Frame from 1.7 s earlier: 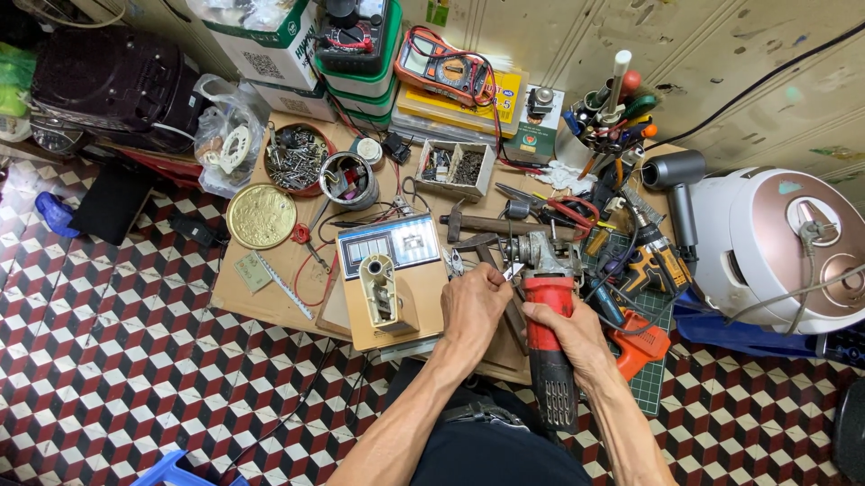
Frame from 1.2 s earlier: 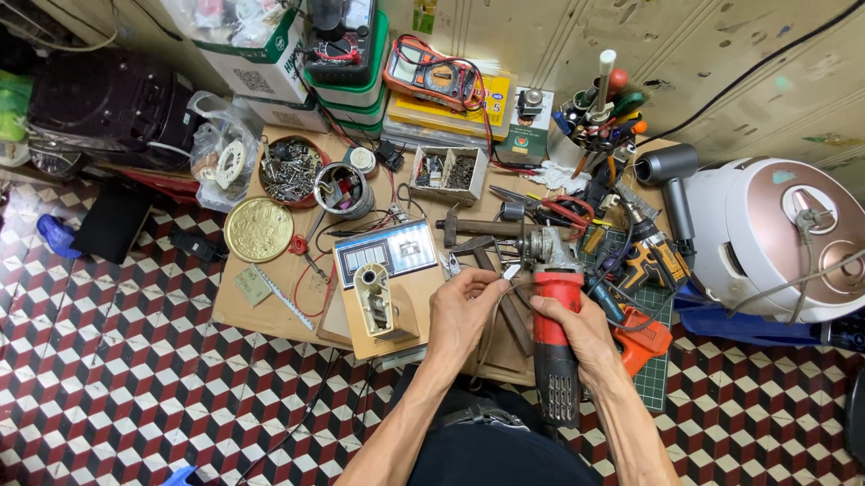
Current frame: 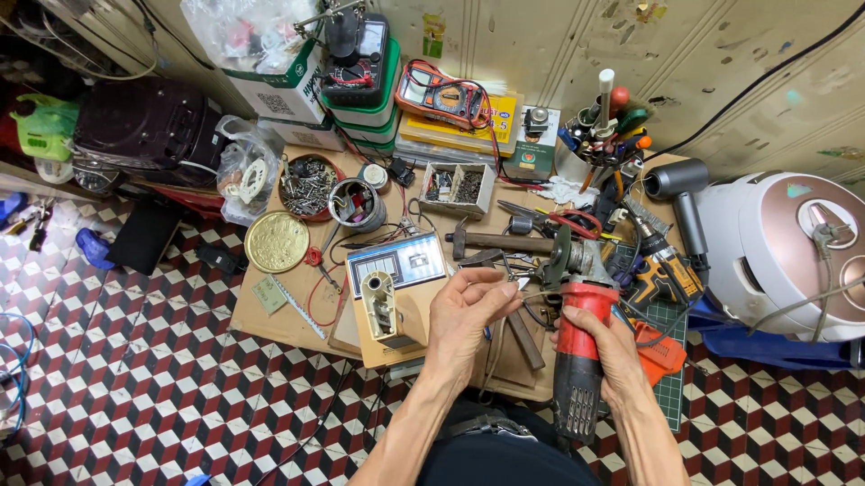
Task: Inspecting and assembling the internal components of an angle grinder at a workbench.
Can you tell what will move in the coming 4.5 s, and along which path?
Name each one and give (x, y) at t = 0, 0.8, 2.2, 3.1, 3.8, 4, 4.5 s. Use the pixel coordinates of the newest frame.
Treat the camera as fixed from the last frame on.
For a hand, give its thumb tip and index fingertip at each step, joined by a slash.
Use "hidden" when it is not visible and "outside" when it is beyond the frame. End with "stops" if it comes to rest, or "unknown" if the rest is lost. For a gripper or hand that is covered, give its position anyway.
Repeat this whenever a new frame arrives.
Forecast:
red and black angle grinder: (581, 333) (582, 333) (571, 334) (564, 335) stops
left hand: (507, 287)/(500, 275) (507, 294)/(516, 289) (517, 296)/(520, 298) (520, 296)/(523, 302) (516, 296)/(514, 298) stops
right hand: (570, 310)/(568, 305) (569, 310)/(569, 305) (560, 315)/(554, 312) (550, 318)/(546, 314) (545, 319)/(545, 318) stops

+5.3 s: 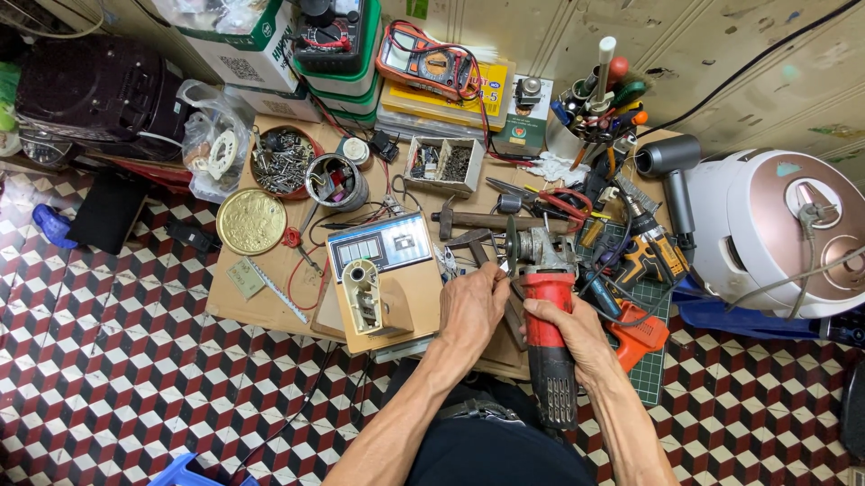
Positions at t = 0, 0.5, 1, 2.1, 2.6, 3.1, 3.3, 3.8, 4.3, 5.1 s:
red and black angle grinder: (549, 321) (548, 320) (549, 321) (564, 315) (561, 317) (568, 314) (561, 319) (557, 321) stops
thin bent metal rod: (510, 275) (509, 276) (510, 276) (494, 297) (493, 299) (525, 288) stops
left hand: (504, 282)/(496, 280) (504, 282)/(496, 279) (504, 282)/(497, 279) (483, 279)/(478, 261) (480, 274)/(481, 263) (506, 285)/(521, 294) (510, 282)/(525, 288) (509, 278)/(524, 284) (505, 278)/(517, 286) (505, 281)/(517, 287)
right hand: (530, 304)/(532, 298) (530, 303)/(530, 297) (529, 304)/(531, 295) (551, 294)/(547, 287) (547, 295)/(546, 289) (559, 294)/(551, 286) (553, 297)/(543, 286) (548, 300)/(534, 292) stops

